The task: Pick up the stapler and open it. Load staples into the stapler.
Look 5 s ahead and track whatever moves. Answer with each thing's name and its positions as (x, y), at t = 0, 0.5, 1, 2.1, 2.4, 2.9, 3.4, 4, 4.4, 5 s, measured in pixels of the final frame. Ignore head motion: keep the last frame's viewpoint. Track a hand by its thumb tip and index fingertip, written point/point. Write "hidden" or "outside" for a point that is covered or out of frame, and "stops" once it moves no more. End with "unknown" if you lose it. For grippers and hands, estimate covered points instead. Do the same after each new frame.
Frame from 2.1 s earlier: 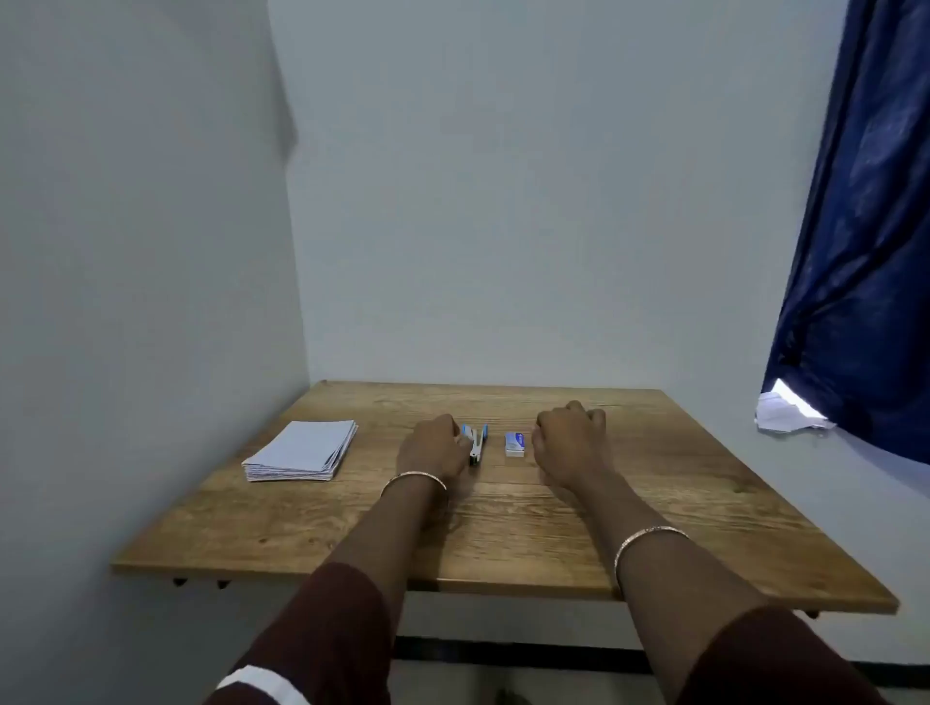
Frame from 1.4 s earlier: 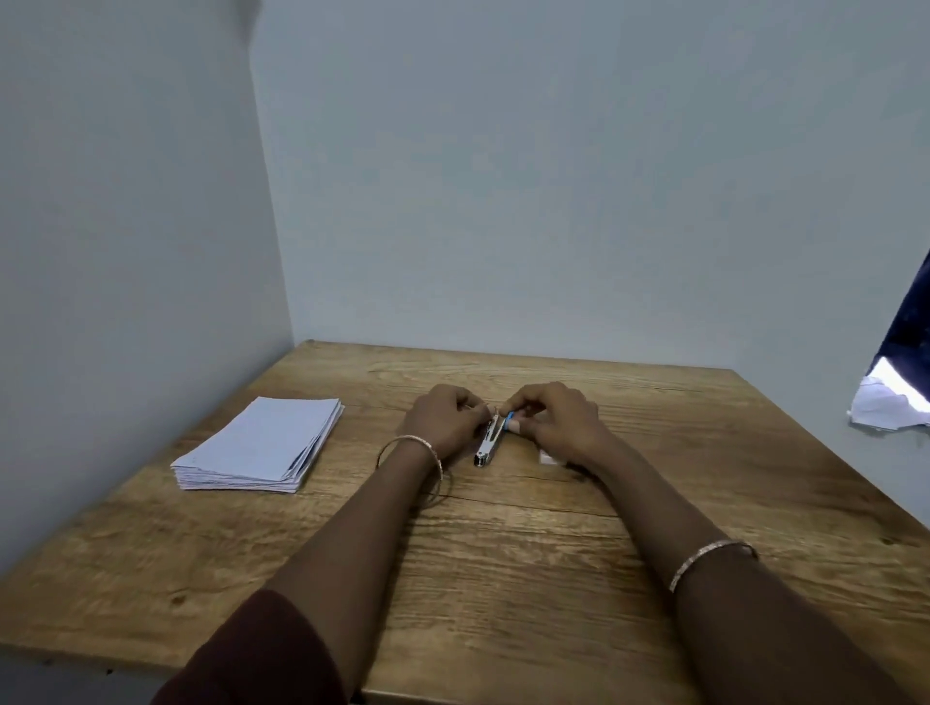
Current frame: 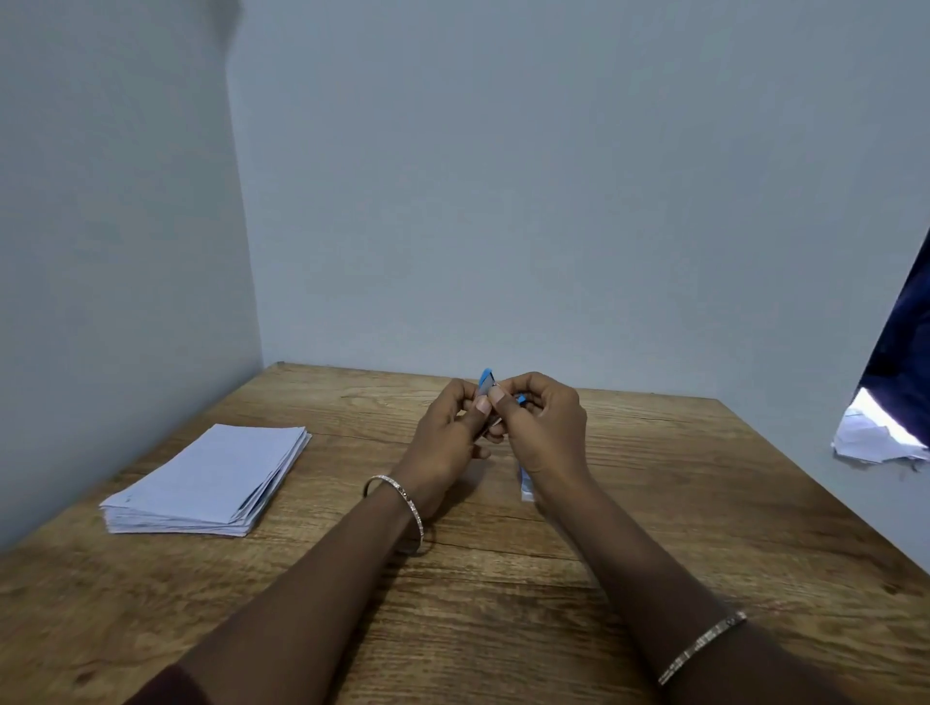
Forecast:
blue and silver stapler: (493, 403) (487, 400) (483, 399) (485, 428) (470, 446) (461, 449) (459, 452) (459, 447) (474, 441) (479, 434)
left hand: (489, 395)/(492, 406) (482, 396)/(490, 408) (475, 392)/(482, 411) (478, 398)/(517, 431) (483, 410)/(512, 430) (470, 407)/(485, 428) (467, 411)/(480, 435) (465, 407)/(482, 426) (478, 398)/(498, 421) (485, 389)/(502, 414)
right hand: (495, 390)/(496, 395) (490, 394)/(494, 400) (489, 398)/(499, 407) (537, 393)/(551, 352) (507, 398)/(509, 372) (500, 410)/(479, 383) (471, 408)/(484, 405) (490, 398)/(497, 394) (485, 408)/(505, 395) (488, 397)/(511, 388)

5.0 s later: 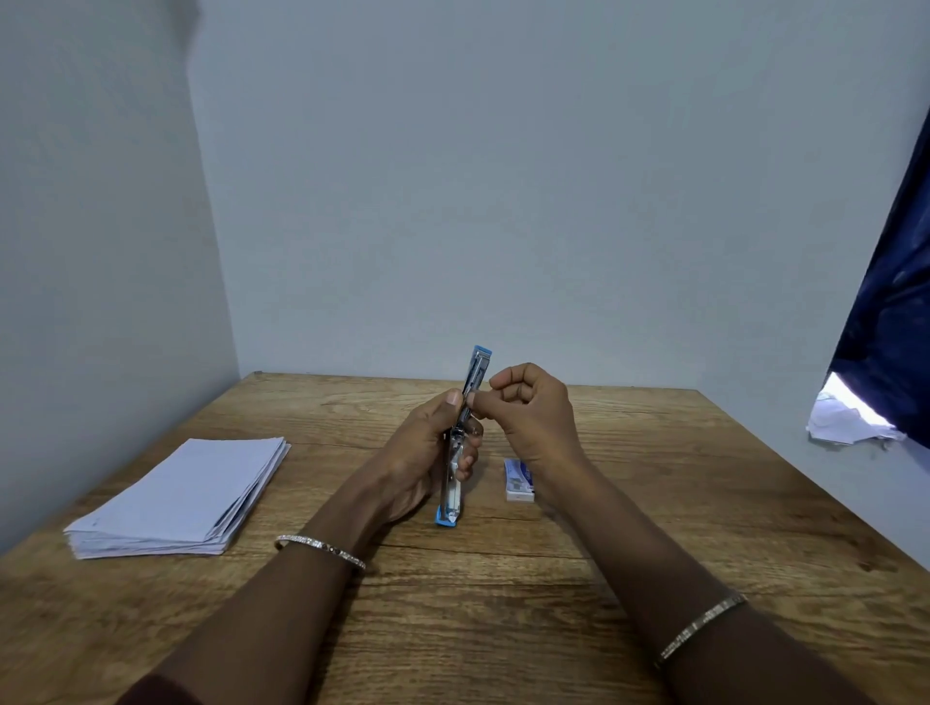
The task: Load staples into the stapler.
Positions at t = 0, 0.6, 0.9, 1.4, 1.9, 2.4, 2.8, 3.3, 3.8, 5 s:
blue and silver stapler: (461, 436) (461, 444) (455, 447) (453, 447) (449, 451) stops
left hand: (465, 391)/(483, 415) (465, 399)/(489, 416) (461, 403)/(479, 424) (461, 402)/(478, 428) (461, 408)/(474, 432) (466, 411)/(476, 433) (474, 417)/(481, 437) (467, 414)/(476, 438) (473, 424)/(478, 443) (474, 414)/(486, 439)
right hand: (469, 399)/(491, 389) (476, 391)/(476, 369) (467, 399)/(465, 386) (492, 384)/(483, 377) (500, 399)/(484, 391) (497, 393)/(491, 385) (503, 389)/(502, 388) (495, 394)/(493, 391) stops

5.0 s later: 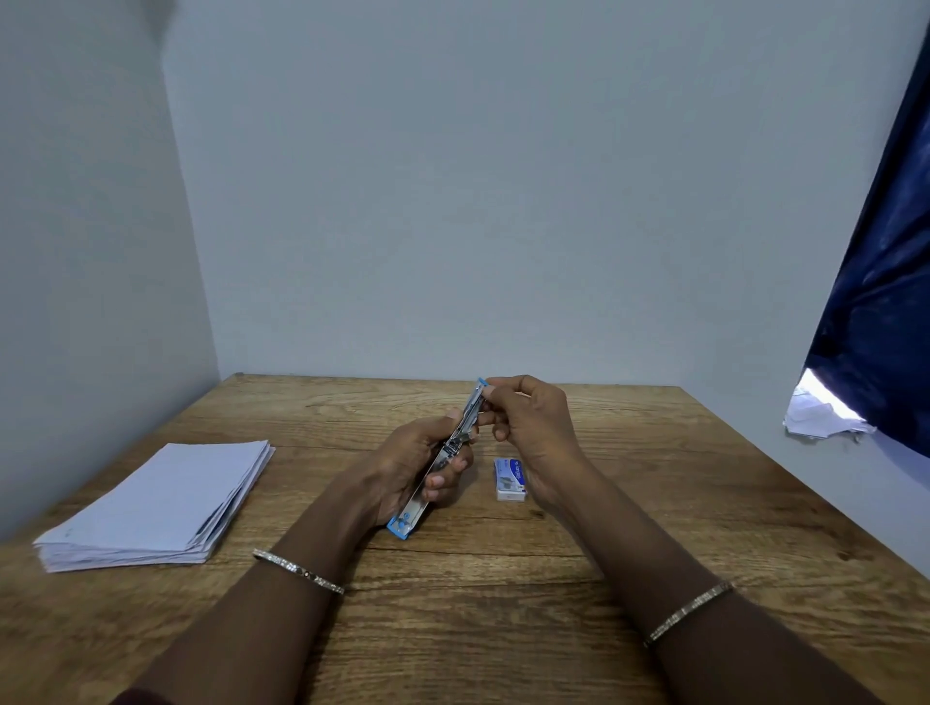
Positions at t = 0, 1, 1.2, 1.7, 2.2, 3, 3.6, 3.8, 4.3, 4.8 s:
blue and silver stapler: (443, 456) (446, 457) (446, 458) (449, 449) (458, 437) (449, 440) (437, 444) (439, 449) stops
left hand: (462, 414)/(475, 439) (465, 412)/(475, 439) (467, 415)/(475, 442) (460, 401)/(473, 428) (464, 393)/(480, 411) (456, 391)/(480, 410) (453, 392)/(469, 422) (457, 399)/(470, 430) stops
right hand: (486, 391)/(482, 390) (490, 386)/(488, 390) (482, 397)/(487, 392) (481, 387)/(485, 365) (474, 385)/(489, 359) (464, 389)/(471, 367) (481, 388)/(478, 375) (487, 384)/(481, 381) (495, 381)/(484, 385) (499, 391)/(487, 382)

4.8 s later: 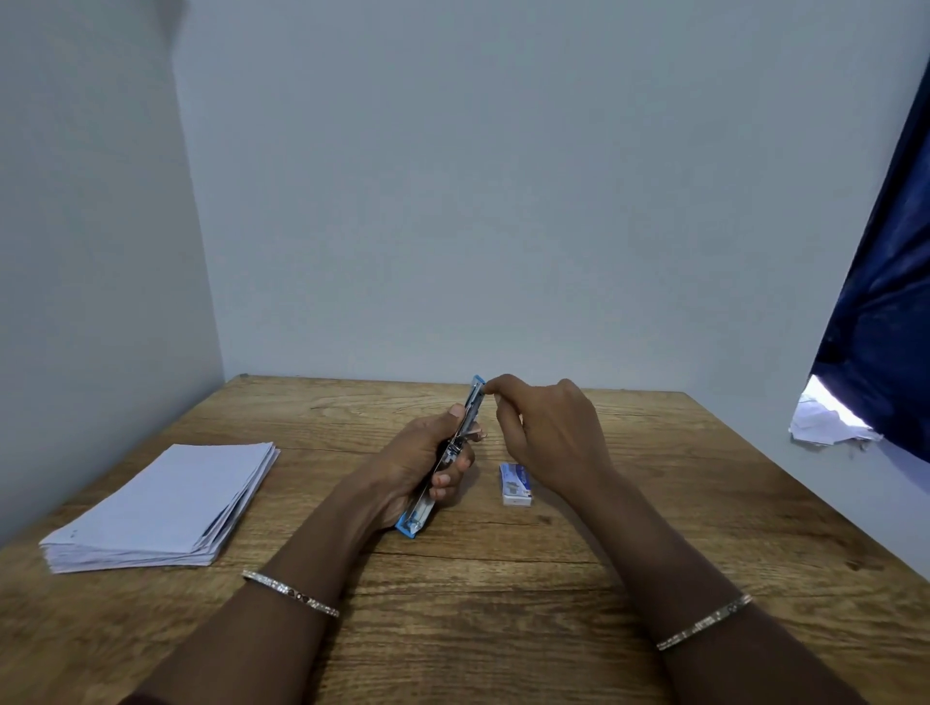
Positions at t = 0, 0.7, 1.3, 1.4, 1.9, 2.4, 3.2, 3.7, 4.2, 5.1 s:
left hand: (465, 405)/(476, 435) (459, 410)/(461, 432) (454, 408)/(467, 433) (455, 408)/(466, 434) (461, 407)/(471, 439) (458, 408)/(470, 438) (462, 412)/(475, 435) (463, 416)/(479, 447) (456, 410)/(471, 441) (474, 422)/(473, 439)
right hand: (504, 395)/(492, 386) (497, 395)/(474, 390) (486, 393)/(476, 399) (486, 398)/(482, 399) (486, 405)/(485, 392) (470, 417)/(472, 415) (461, 431)/(474, 421) (465, 426)/(476, 428) (472, 422)/(476, 426) (548, 462)/(548, 461)

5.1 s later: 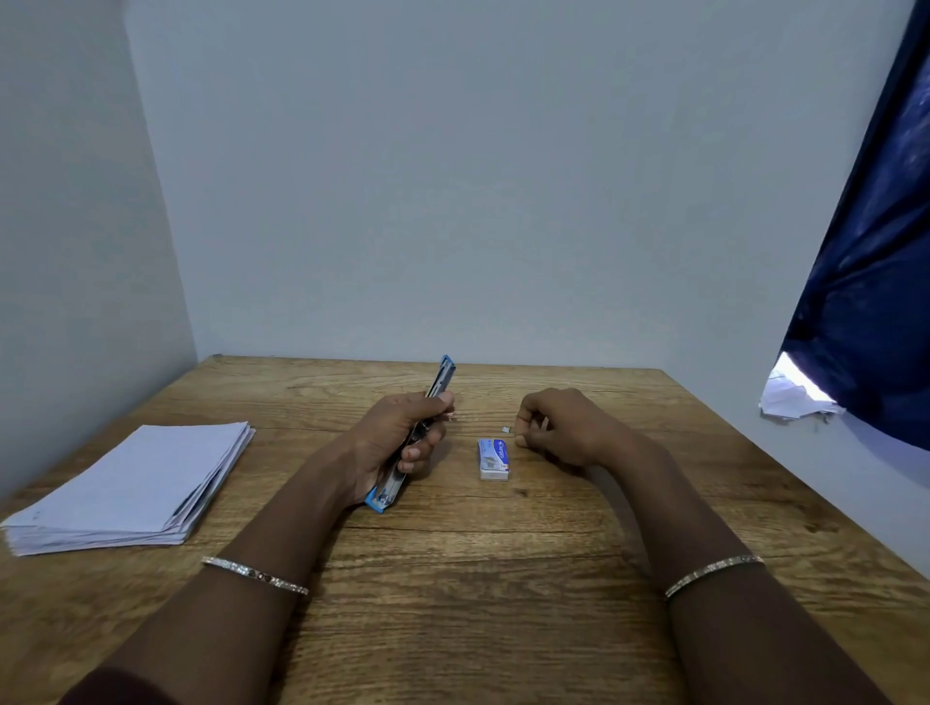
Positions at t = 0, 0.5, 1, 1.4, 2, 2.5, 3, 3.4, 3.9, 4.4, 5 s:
blue and silver stapler: (413, 435) (410, 435) (400, 433) (400, 430) (393, 425) (388, 420) (393, 421) (398, 424) (399, 425) stops
small blue and white staple box: (494, 458) (494, 457) (456, 386) (451, 389) (437, 379) (441, 367) (442, 372) (442, 375) (445, 378) (446, 381) (451, 389)
left hand: (451, 397)/(449, 414) (442, 416)/(439, 411) (444, 388)/(448, 391) (441, 383)/(444, 379) (426, 376)/(423, 381) (422, 373)/(414, 371) (431, 376)/(427, 370) (436, 380)/(436, 372) (436, 386)/(435, 378) (438, 386)/(436, 377) (441, 393)/(439, 389)
right hand: (525, 437)/(525, 436) (487, 489)/(480, 431) (455, 409)/(453, 360) (457, 407)/(449, 372) (471, 402)/(471, 389) (452, 404)/(473, 362) (465, 402)/(469, 386) (468, 379)/(467, 388) (480, 389)/(473, 394) (479, 394)/(465, 390) (472, 394)/(472, 400)

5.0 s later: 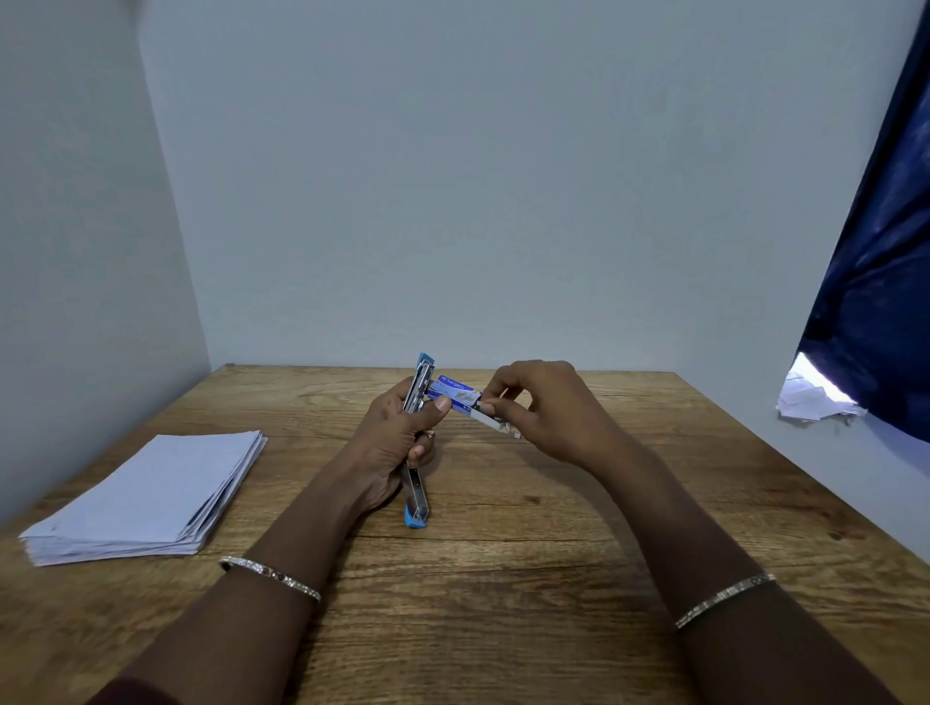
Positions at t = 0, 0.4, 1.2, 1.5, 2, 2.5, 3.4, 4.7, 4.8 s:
blue and silver stapler: (414, 439) (404, 436) (408, 437) (415, 443) (423, 449) (415, 451) (423, 454) (438, 474) (437, 475)
small blue and white staple box: (462, 397) (453, 391) (452, 392) (465, 399) (492, 406) (511, 448) stops
short silver staple strip: hidden (506, 375) (483, 385) (487, 379) (506, 390) (495, 391) (472, 392) hidden hidden
left hand: (452, 400)/(451, 397) (442, 393)/(434, 391) (450, 394)/(443, 367) (462, 402)/(459, 380) (465, 406)/(467, 395) (426, 374)/(454, 402) (472, 397)/(478, 390) (449, 385)/(471, 419) (447, 386)/(470, 422)
right hand: (483, 402)/(484, 407) (508, 373)/(514, 386) (480, 385)/(481, 393) (486, 378)/(489, 390) (504, 396)/(504, 405) (527, 435)/(525, 444) (474, 395)/(470, 406) (456, 424)/(453, 407) (455, 424)/(452, 406)

